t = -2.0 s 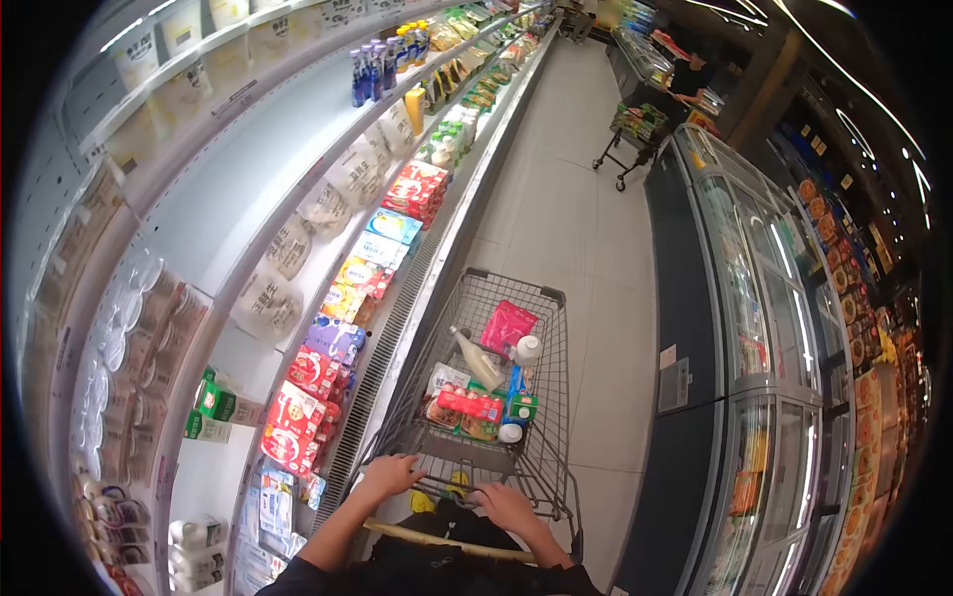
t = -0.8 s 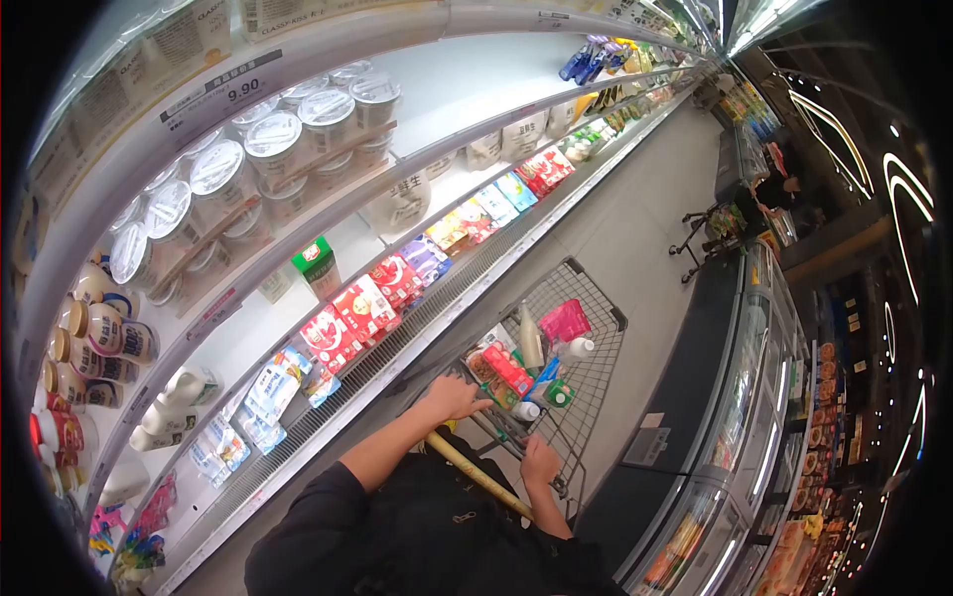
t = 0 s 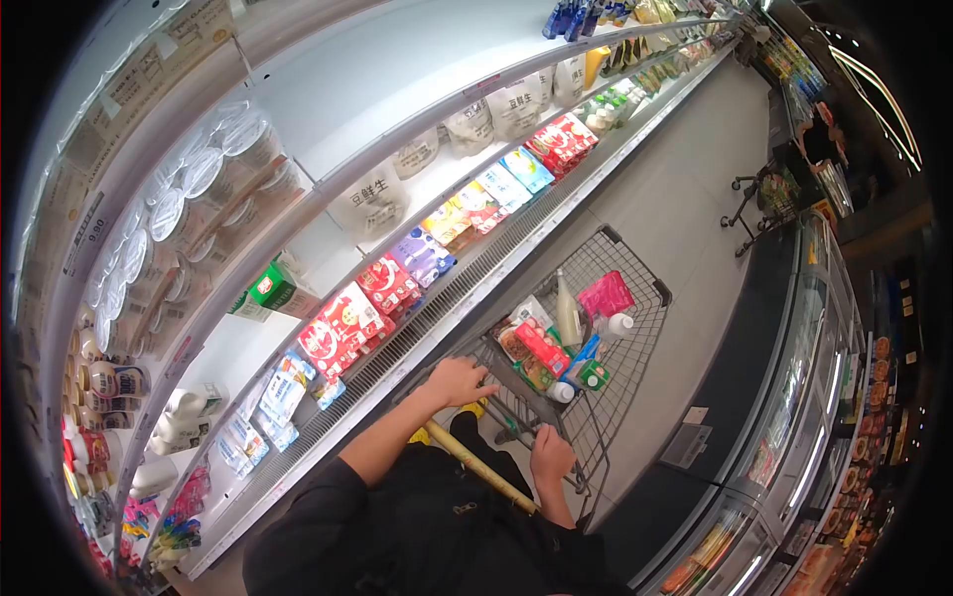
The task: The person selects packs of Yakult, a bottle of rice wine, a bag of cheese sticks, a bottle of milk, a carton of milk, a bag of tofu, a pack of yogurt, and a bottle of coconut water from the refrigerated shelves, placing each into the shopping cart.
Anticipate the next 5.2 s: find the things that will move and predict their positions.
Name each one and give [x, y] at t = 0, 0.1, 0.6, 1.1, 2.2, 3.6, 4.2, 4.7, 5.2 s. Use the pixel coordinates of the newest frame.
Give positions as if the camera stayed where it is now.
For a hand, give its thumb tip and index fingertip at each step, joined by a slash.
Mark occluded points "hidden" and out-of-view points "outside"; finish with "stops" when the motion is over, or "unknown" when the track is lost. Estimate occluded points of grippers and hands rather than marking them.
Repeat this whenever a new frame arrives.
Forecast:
wire shopping cart with yellow handle: [558, 350] [564, 344] [587, 331] [583, 324] [615, 316] stops
white plastic bag of soy product: [372, 206] [372, 206] [372, 206] [372, 206] [377, 212] [494, 261] [531, 280] [528, 282] [545, 285]
left hand: [496, 390]/[478, 378] [501, 384]/[486, 373] [524, 358]/[511, 350] [526, 353]/[513, 344] [350, 213]/[334, 209] [434, 244]/[453, 248] [488, 300]/[483, 257] [489, 305]/[484, 258] [502, 287]/[487, 276]
right hand: [547, 426]/[542, 435] [553, 421]/[549, 431] [575, 395]/[573, 407] [579, 389]/[579, 392] [506, 340]/[505, 332] [529, 325]/[526, 297] [549, 347]/[560, 324] [558, 351]/[562, 330] [564, 324]/[569, 310]

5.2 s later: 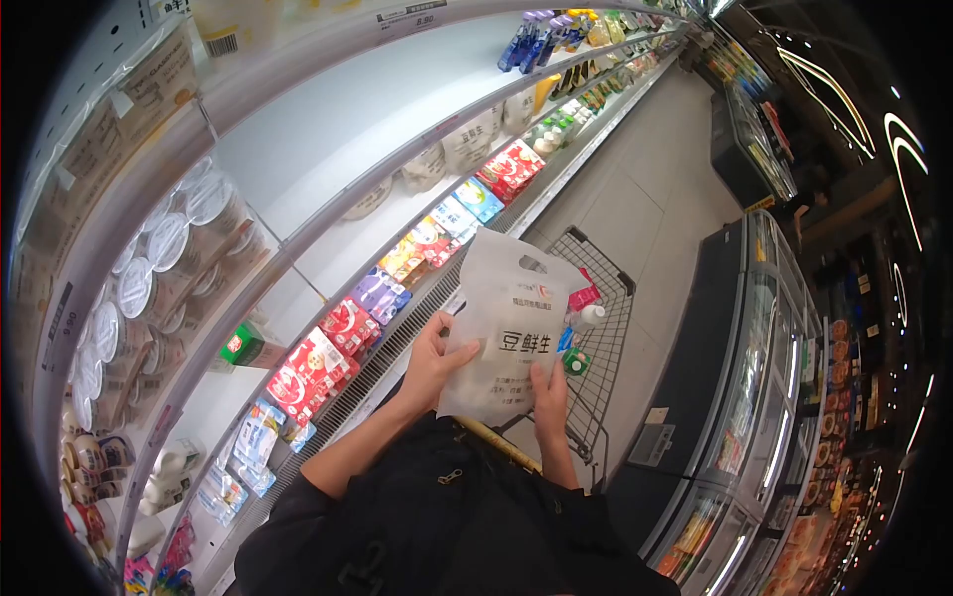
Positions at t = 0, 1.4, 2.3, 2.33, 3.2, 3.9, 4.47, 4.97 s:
wire shopping cart with yellow handle: [578, 350] [578, 350] [578, 350] [578, 350] [578, 350] [578, 350] [634, 317] [698, 347]
white plastic bag of soy product: [511, 331] [566, 365] [532, 349] [525, 343] [578, 356] [546, 333] [567, 298] [589, 317]
left hand: [477, 344]/[461, 333] [499, 356]/[507, 322] [484, 340]/[505, 314] [480, 338]/[500, 318] [525, 364]/[519, 334] [518, 341]/[517, 323] [528, 368]/[525, 359] [557, 404]/[551, 400]
right hand: [531, 364]/[533, 349] [549, 374]/[489, 400] [552, 365]/[538, 349] [551, 366]/[542, 350] [588, 379]/[601, 370] [552, 344]/[564, 337] [561, 320]/[564, 308] [621, 337]/[618, 337]

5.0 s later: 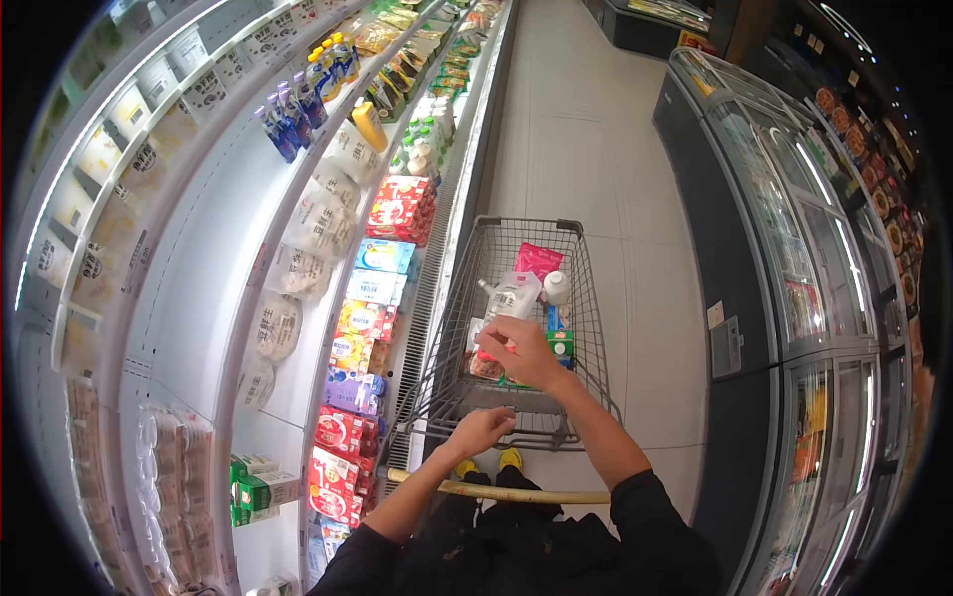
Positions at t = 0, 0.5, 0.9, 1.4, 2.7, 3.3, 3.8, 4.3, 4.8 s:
wire shopping cart with yellow handle: [518, 325] [522, 335] [526, 339] [527, 304] [513, 263] [520, 241] [523, 223] [526, 212] [523, 204]
left hand: [512, 423]/[511, 418] [505, 412]/[503, 415] [504, 423]/[502, 420] [500, 432]/[507, 421] [486, 303]/[479, 310] [495, 263]/[490, 269] [499, 233]/[497, 237] [401, 228]/[407, 234] [387, 310]/[395, 313]
right hand: [483, 343]/[485, 342] outside outside [449, 584]/outside [535, 338]/[538, 321] [550, 295]/[551, 282] [547, 264]/[552, 248] [517, 225]/[521, 210] [423, 239]/[416, 233]

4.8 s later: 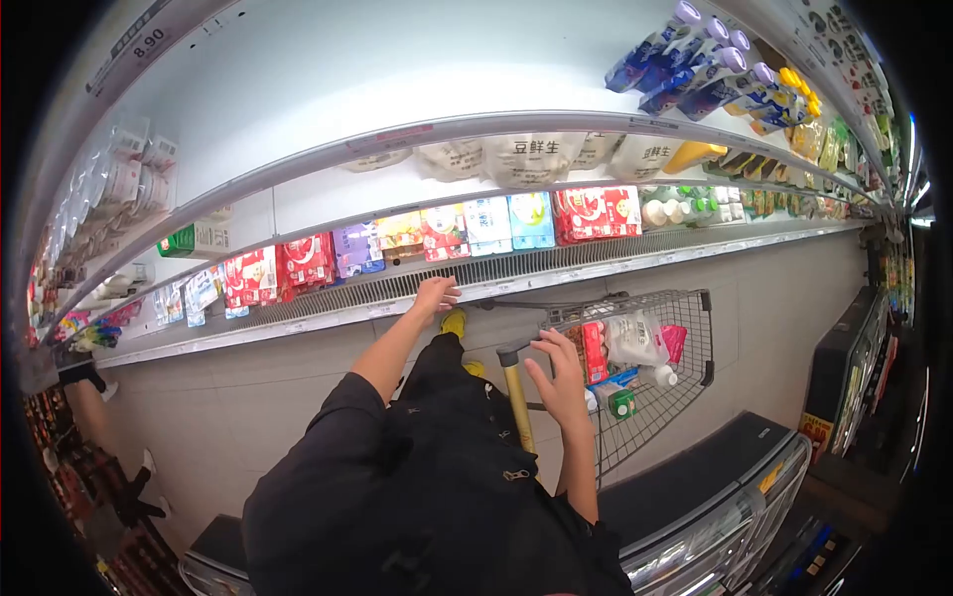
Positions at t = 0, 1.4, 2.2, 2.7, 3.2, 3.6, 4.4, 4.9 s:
light blue yogurt multipack: [532, 216] [532, 216] [532, 216] [539, 222] [542, 215] [533, 227] [454, 326] [547, 375]
left hand: [454, 276]/[456, 285] [444, 253]/[443, 258] [527, 237]/[518, 242] [529, 243]/[523, 247] [530, 229]/[520, 232] [505, 251]/[502, 246] [405, 356]/[405, 326] [432, 368]/[448, 324]
right hand: [529, 364]/[537, 347] [482, 332]/[482, 320] [500, 324]/[504, 311] [513, 320]/[516, 309] [519, 317]/[520, 306] [519, 318]/[520, 310] [530, 328]/[545, 300] [639, 387]/[623, 346]

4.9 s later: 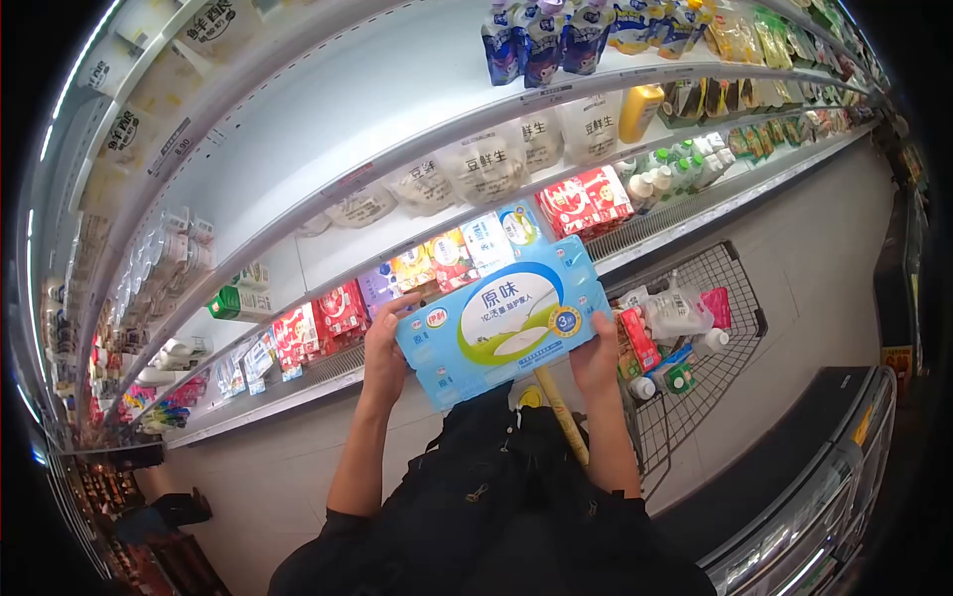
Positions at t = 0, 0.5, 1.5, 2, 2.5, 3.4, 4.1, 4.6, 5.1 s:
light blue yogurt multipack: [503, 320] [609, 402] [646, 462] [680, 469] [652, 373] [694, 346] [642, 353] [649, 342] [642, 346]
left hand: [396, 318]/[417, 298] [551, 378]/[554, 356] [654, 473]/[675, 407] [657, 449]/[691, 416] [633, 287]/[655, 308] [676, 277]/[678, 297] [623, 326]/[623, 321] [629, 329]/[628, 308] [631, 328]/[617, 311]
right hand: [599, 316]/[581, 289] [676, 422]/[665, 395] [671, 437]/[646, 397] [667, 438]/[631, 410] [661, 437]/[663, 424] [708, 393]/[704, 384] [659, 378]/[654, 375] [657, 367]/[658, 368] [653, 372]/[651, 372]

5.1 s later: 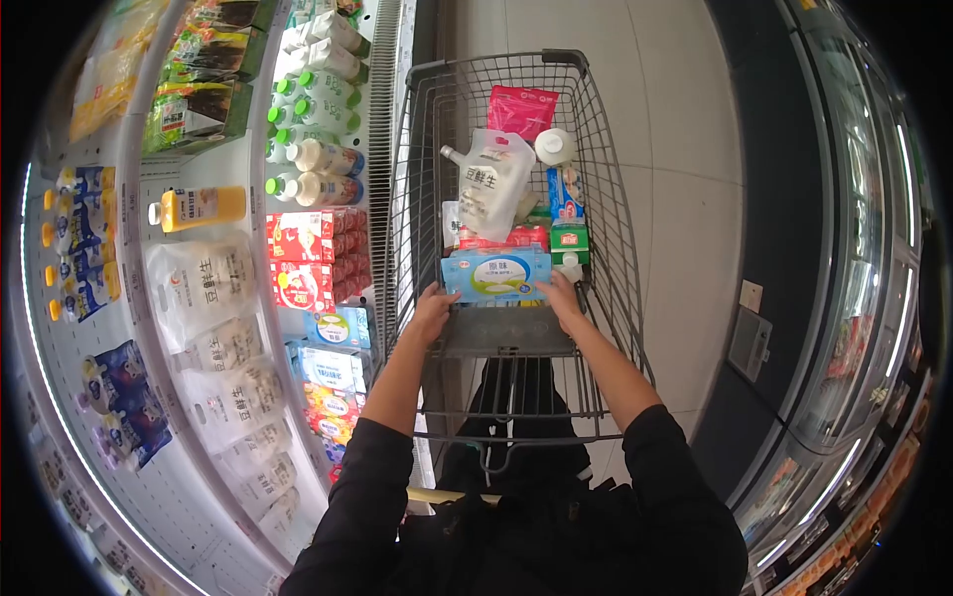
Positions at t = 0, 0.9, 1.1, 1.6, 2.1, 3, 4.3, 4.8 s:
wire shopping cart with yellow handle: [509, 241] [455, 298] [464, 300] [470, 288] [484, 263] [459, 150] [499, 24] outside
left hand: [460, 293]/[442, 284] [439, 430]/[432, 415] [437, 421]/[430, 411] [426, 407]/[424, 403] [424, 389]/[421, 387] [415, 276]/[415, 281] [450, 109]/[448, 108] [382, 62]/[379, 58]
right hand: [534, 282]/[538, 274] [494, 388]/[495, 379] [487, 428]/[490, 411] [484, 418]/[489, 400] [487, 398]/[490, 373] [485, 272]/[485, 266] [517, 92]/[518, 91] [444, 72]/[444, 62]

